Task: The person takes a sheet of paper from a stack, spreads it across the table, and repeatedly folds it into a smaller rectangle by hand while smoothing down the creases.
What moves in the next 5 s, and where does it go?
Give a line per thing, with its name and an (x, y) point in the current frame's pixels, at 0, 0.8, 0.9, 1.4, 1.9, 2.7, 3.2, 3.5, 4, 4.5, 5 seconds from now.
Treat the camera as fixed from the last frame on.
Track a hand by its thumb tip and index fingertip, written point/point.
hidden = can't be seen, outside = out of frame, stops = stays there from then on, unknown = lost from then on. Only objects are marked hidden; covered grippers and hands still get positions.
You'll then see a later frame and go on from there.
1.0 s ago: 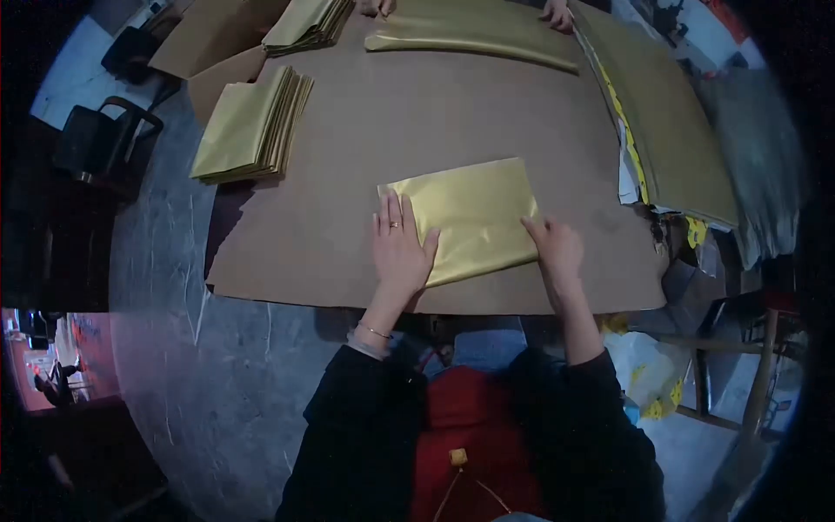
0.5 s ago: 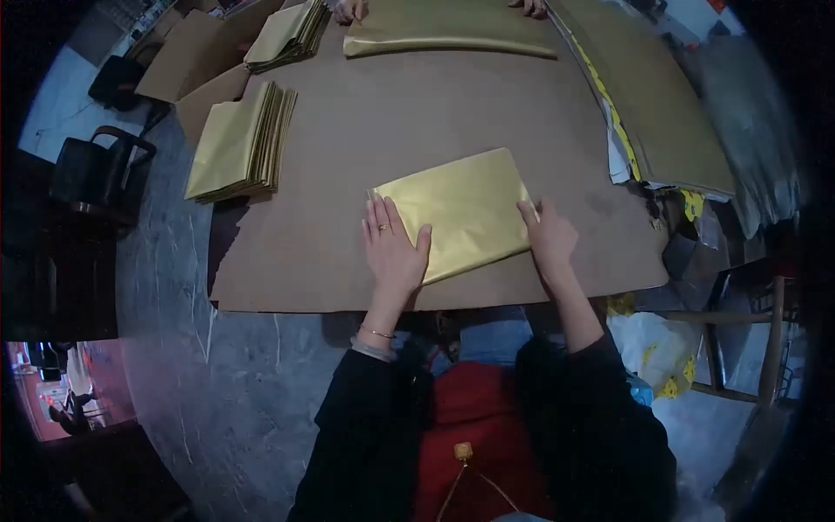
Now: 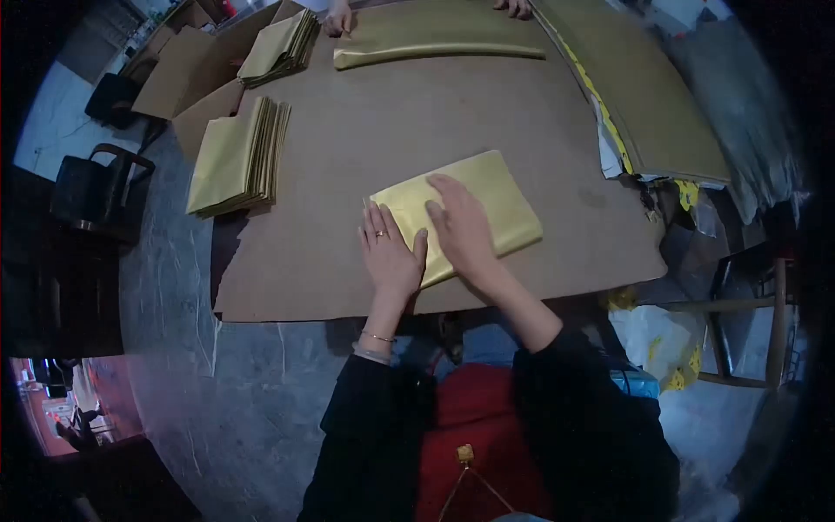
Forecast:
left hand: (419, 234)/(380, 206) (405, 234)/(376, 212) (404, 237)/(378, 213) (403, 237)/(379, 213) (401, 238)/(374, 214) (398, 212)/(371, 190) (408, 286)/(372, 206) (404, 292)/(374, 208) (406, 278)/(374, 208) unknown
right hand: (428, 205)/(437, 180) (527, 190)/(525, 166) (530, 189)/(530, 167) (406, 231)/(395, 204) (472, 176)/(472, 149) (472, 176)/(471, 149) (471, 178)/(471, 150) (471, 178)/(470, 149) (428, 299)/(417, 285) (414, 311)/(400, 295) (423, 315)/(406, 295)

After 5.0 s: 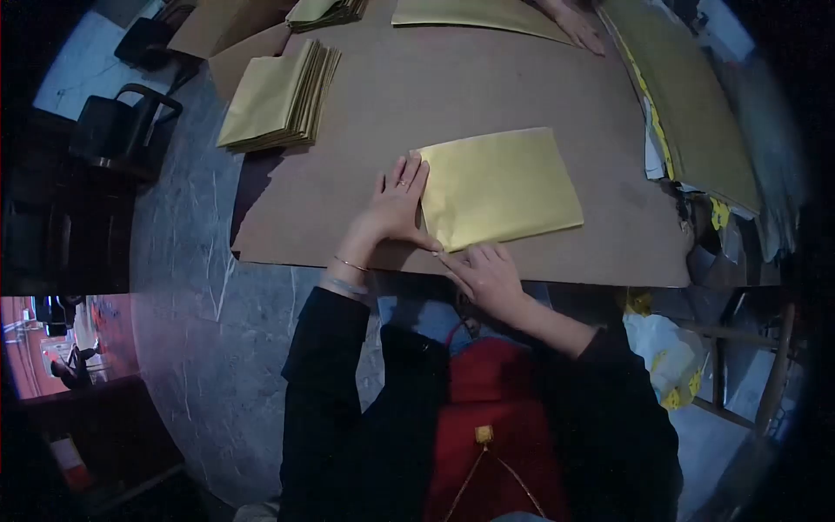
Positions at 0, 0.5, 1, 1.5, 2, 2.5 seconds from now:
folded gold paper sheet: (497, 188) (499, 188) (500, 187) (501, 188) (500, 185) (440, 124)
left hand: (436, 252)/(421, 161) (433, 255)/(420, 162) (435, 256)/(422, 161) (432, 256)/(420, 162) (428, 185)/(421, 179) (380, 130)/(367, 117)
right hand: (455, 278)/(442, 254) (466, 278)/(462, 252) (465, 279)/(477, 237) (570, 236)/(590, 207) (583, 236)/(589, 219) (583, 235)/(587, 220)

